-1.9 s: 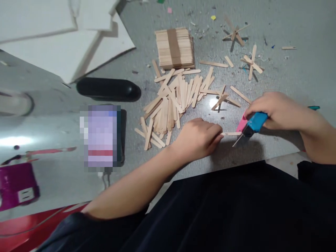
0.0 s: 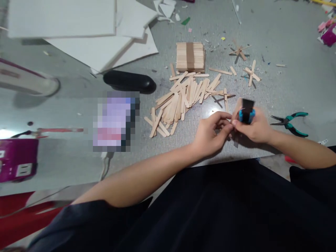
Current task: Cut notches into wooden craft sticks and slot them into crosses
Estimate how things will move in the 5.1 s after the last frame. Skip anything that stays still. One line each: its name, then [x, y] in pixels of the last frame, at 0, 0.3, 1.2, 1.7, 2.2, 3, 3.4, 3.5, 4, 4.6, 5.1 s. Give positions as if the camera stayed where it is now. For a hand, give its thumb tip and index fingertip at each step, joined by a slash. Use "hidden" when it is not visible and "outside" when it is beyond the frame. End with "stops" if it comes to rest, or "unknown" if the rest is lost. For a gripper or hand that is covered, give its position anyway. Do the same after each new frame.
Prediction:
blue utility knife: [247, 114] [249, 97] [260, 89] [250, 91] [253, 82] [251, 82] [255, 79] [254, 80] [258, 80] [252, 83] [261, 86]
plain wooden craft stick: [230, 121] [230, 111] [239, 119] [234, 108] [233, 107] [233, 104] [234, 104] [234, 104] [233, 104] stops
wooden craft stick cross: [225, 97] [225, 97] [225, 97] [230, 102] [238, 94] [241, 91] [241, 89] [239, 90] [237, 90] [241, 92] [232, 87]
slotted wooden craft stick: [227, 95] [227, 95] [227, 95] [232, 98] [235, 103] [235, 102] [235, 102] [235, 102] [234, 102] [232, 103] [231, 103]
left hand: [233, 123]/[230, 120] [234, 126]/[229, 122] [235, 125]/[235, 129] [222, 114]/[221, 112] [225, 110]/[226, 108] [226, 107]/[222, 106] [224, 110]/[224, 108] [224, 111]/[225, 109] [220, 107]/[223, 112] [217, 107]/[219, 110] [220, 107]/[222, 106]
right hand: [228, 122]/[237, 123] [230, 111]/[237, 114] [240, 104]/[243, 108] [241, 101]/[241, 101] [239, 102]/[243, 97] [236, 106]/[242, 99] [239, 104]/[243, 97] [239, 105]/[242, 99] [237, 104]/[239, 101] [243, 98]/[247, 97] [239, 102]/[242, 104]

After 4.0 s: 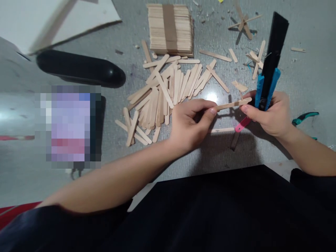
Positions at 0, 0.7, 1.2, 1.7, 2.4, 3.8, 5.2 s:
blue utility knife: [269, 76] [259, 76] [273, 86] [281, 97] [259, 118] [251, 122] [267, 87]
plain wooden craft stick: [233, 105] [231, 103] [230, 107] [227, 112] [216, 118] [217, 108] [233, 116]
wooden craft stick cross: [240, 87] [244, 87] [233, 84] stops
slotted wooden craft stick: [235, 104] [232, 103] [231, 107] [228, 111] [218, 118] [219, 109] [235, 117]
left hand: [216, 109]/[220, 114] [212, 108]/[215, 111] [217, 109]/[219, 107] [219, 117]/[222, 108] [212, 113]/[213, 107] [229, 120]/[214, 84] [239, 137]/[238, 129]
right hand: [238, 105]/[241, 101] [245, 95]/[251, 93] [241, 105]/[245, 107] [242, 113]/[244, 111] [230, 138]/[231, 127] [223, 131]/[228, 130] [235, 116]/[237, 109]

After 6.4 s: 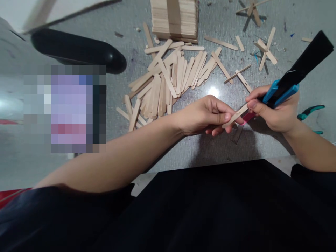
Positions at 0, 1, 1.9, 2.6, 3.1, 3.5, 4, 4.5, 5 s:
blue utility knife: [286, 85] [290, 83] [267, 81] [274, 78] [272, 82] [256, 102] [255, 107] stops
plain wooden craft stick: [236, 115] [248, 108] [244, 107] [243, 105] [239, 99] [225, 90] [228, 97] [228, 104] [227, 99]
slotted wooden craft stick: [237, 115] [249, 109] [245, 108] [244, 106] [240, 100] [225, 92] [229, 98] [229, 105] [228, 100]
left hand: [243, 123]/[242, 125] [246, 125]/[244, 126] [248, 125]/[242, 134] [253, 124]/[237, 129] [246, 120]/[237, 126] [232, 103]/[229, 115] [237, 112]/[228, 121] [235, 115]/[223, 128] [236, 110]/[222, 123]
right hand: [246, 102]/[245, 103] [244, 107]/[249, 102] [236, 104]/[247, 97] [236, 99]/[245, 96] [250, 98]/[250, 95] [250, 110]/[263, 112] [251, 115]/[265, 113] [248, 120]/[270, 111] [246, 116]/[267, 112]

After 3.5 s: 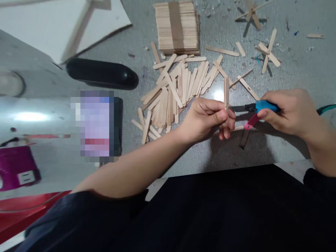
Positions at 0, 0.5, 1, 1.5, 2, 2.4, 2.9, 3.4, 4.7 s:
blue utility knife: [260, 106] [260, 111] [258, 113] [257, 111] [256, 111] [256, 111] [262, 104] [254, 116] [243, 122]
plain wooden craft stick: [227, 98] [230, 104] [231, 110] [230, 105] [231, 107] [229, 106] [218, 93] [213, 91] [208, 94]
slotted wooden craft stick: [227, 99] [231, 105] [232, 110] [231, 106] [232, 107] [230, 107] [219, 94] [214, 92] [209, 95]
left hand: [235, 111]/[233, 121] [240, 119]/[232, 127] [239, 121]/[228, 134] [239, 116]/[227, 129] [239, 117]/[229, 130] [236, 113]/[229, 128] [227, 105]/[226, 119] [219, 106]/[227, 115] [220, 105]/[223, 115]
right hand: [253, 116]/[269, 115] [255, 121]/[271, 116] [253, 126]/[276, 114] [250, 121]/[273, 114] [252, 118]/[275, 114] [248, 119]/[273, 115] [257, 117]/[282, 113] [260, 118]/[254, 132] [243, 131]/[251, 141]

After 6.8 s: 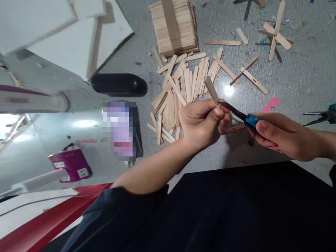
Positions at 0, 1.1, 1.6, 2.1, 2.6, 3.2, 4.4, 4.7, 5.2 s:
blue utility knife: [251, 121] [265, 102] [257, 110] [256, 111] [258, 111] [256, 113] stops
plain wooden craft stick: [213, 93] [211, 80] [218, 87] [221, 90] [223, 98] [221, 98] [225, 96] [225, 95] [222, 98]
slotted wooden craft stick: [214, 94] [212, 81] [219, 88] [222, 91] [224, 98] [221, 99] [225, 96] [225, 95] [223, 98]
left hand: [228, 109]/[230, 118] [223, 95]/[223, 110] [225, 102]/[227, 116] [227, 104]/[230, 120] [230, 110]/[229, 123] [233, 109]/[227, 121] [231, 113]/[223, 128] [233, 111]/[232, 124] [233, 118]/[231, 123]
right hand: [250, 125]/[266, 141] [266, 106]/[273, 126] [252, 116]/[261, 124] [251, 121]/[261, 124] [251, 121]/[272, 121] [248, 129]/[271, 120] [252, 124]/[264, 117] [254, 123]/[265, 118] [256, 125]/[270, 118]

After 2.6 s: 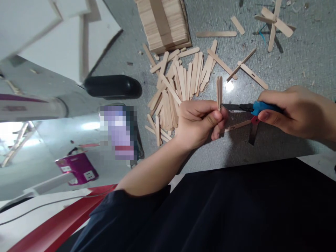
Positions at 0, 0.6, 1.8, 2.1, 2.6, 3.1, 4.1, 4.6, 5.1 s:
blue utility knife: [258, 108] [256, 111] [256, 110] [257, 109] [256, 111] [268, 98] [291, 54] [291, 54] [280, 73]
plain wooden craft stick: [219, 96] [217, 96] [220, 94] [221, 92] [218, 96] [216, 85] [220, 91] [223, 93] [227, 92]
slotted wooden craft stick: [221, 96] [218, 96] [222, 94] [222, 92] [220, 96] [220, 88] [239, 101] [239, 109] [239, 109]
left hand: [226, 109]/[227, 122] [230, 108]/[226, 120] [228, 112]/[221, 128] [229, 110]/[230, 123] [230, 118]/[230, 123] [228, 100]/[230, 112] [237, 103]/[232, 116] [221, 99]/[208, 119] [221, 101]/[215, 122]
right hand: [250, 120]/[273, 118] [248, 129]/[272, 117] [252, 122]/[266, 113] [254, 121]/[266, 114] [256, 124]/[271, 114] [256, 112]/[276, 113] [265, 83]/[270, 88] [266, 82]/[270, 85] [276, 90]/[271, 94]

